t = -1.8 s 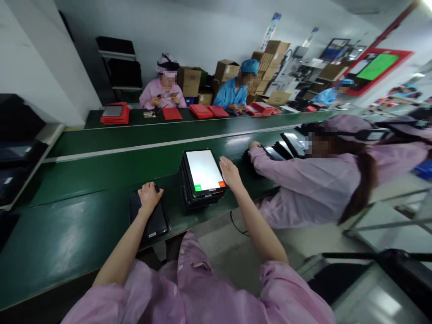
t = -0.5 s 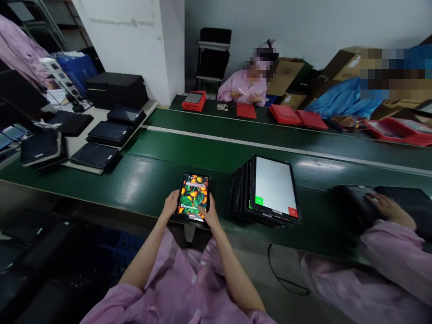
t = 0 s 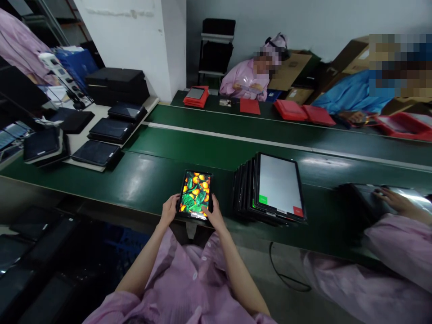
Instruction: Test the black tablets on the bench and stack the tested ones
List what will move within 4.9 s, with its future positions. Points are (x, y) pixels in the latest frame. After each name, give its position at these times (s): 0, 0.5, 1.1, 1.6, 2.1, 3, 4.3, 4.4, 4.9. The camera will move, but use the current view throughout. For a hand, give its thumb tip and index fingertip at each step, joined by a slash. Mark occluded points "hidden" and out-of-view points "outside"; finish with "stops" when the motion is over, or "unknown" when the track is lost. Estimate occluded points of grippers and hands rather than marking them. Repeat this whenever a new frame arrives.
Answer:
left hand: (174, 197)/(181, 196) (175, 198)/(182, 198) (179, 191)/(183, 191) (183, 194)/(182, 190) (181, 193)/(183, 190) (183, 188)/(184, 187) stops
right hand: (203, 206)/(211, 194) (200, 215)/(211, 196) (202, 209)/(212, 196) (203, 208)/(212, 196) (203, 207)/(212, 196) (202, 195)/(202, 187) stops

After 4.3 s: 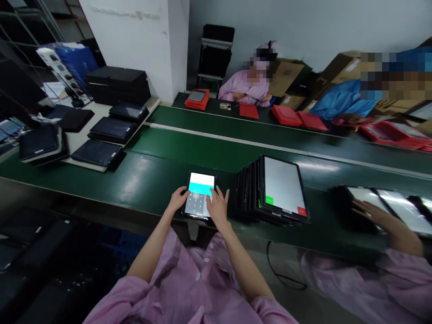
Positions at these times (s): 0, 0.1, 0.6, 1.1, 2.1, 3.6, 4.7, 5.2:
left hand: (188, 191)/(188, 188) (188, 191)/(188, 187) (188, 190)/(188, 188) (189, 181)/(190, 182) (189, 178)/(190, 180) (190, 180)/(190, 185) (188, 186)/(188, 187) (186, 184)/(187, 187)
right hand: (208, 195)/(208, 188) (206, 195)/(206, 188) (209, 194)/(208, 187) (220, 196)/(218, 191) (215, 198)/(216, 190) (216, 200)/(215, 195) (213, 194)/(211, 191) unknown

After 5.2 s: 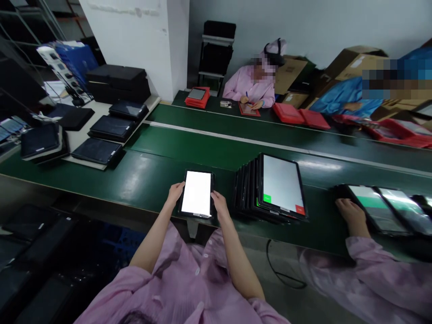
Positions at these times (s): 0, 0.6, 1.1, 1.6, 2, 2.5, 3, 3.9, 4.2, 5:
black tablet: (197, 193) (195, 192) (259, 186) (286, 185) stops
left hand: (185, 182)/(186, 185) (185, 180)/(186, 184) (209, 172)/(210, 172) (215, 178)/(212, 174) (213, 175)/(211, 173) (183, 196)/(186, 198) (182, 194)/(185, 197) (189, 213)/(186, 197) (189, 212)/(185, 197) (185, 195)/(186, 192)

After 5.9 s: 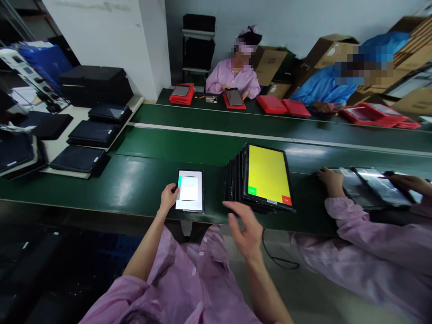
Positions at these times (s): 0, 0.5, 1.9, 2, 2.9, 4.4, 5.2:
left hand: (177, 188)/(177, 185) (175, 187)/(178, 187) (176, 188)/(179, 187) (176, 188)/(179, 187) (180, 189)/(178, 186) (182, 180)/(181, 186) (187, 175)/(180, 182)
right hand: (230, 215)/(225, 204) (259, 203)/(258, 191) (196, 190)/(194, 184) (196, 190)/(194, 185) (196, 191)/(194, 185) (287, 165)/(277, 159) (208, 203)/(208, 198)

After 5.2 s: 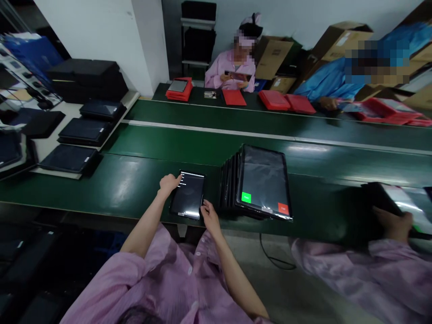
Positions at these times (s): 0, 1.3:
right hand: (202, 206)/(203, 200) (203, 194)/(202, 192)

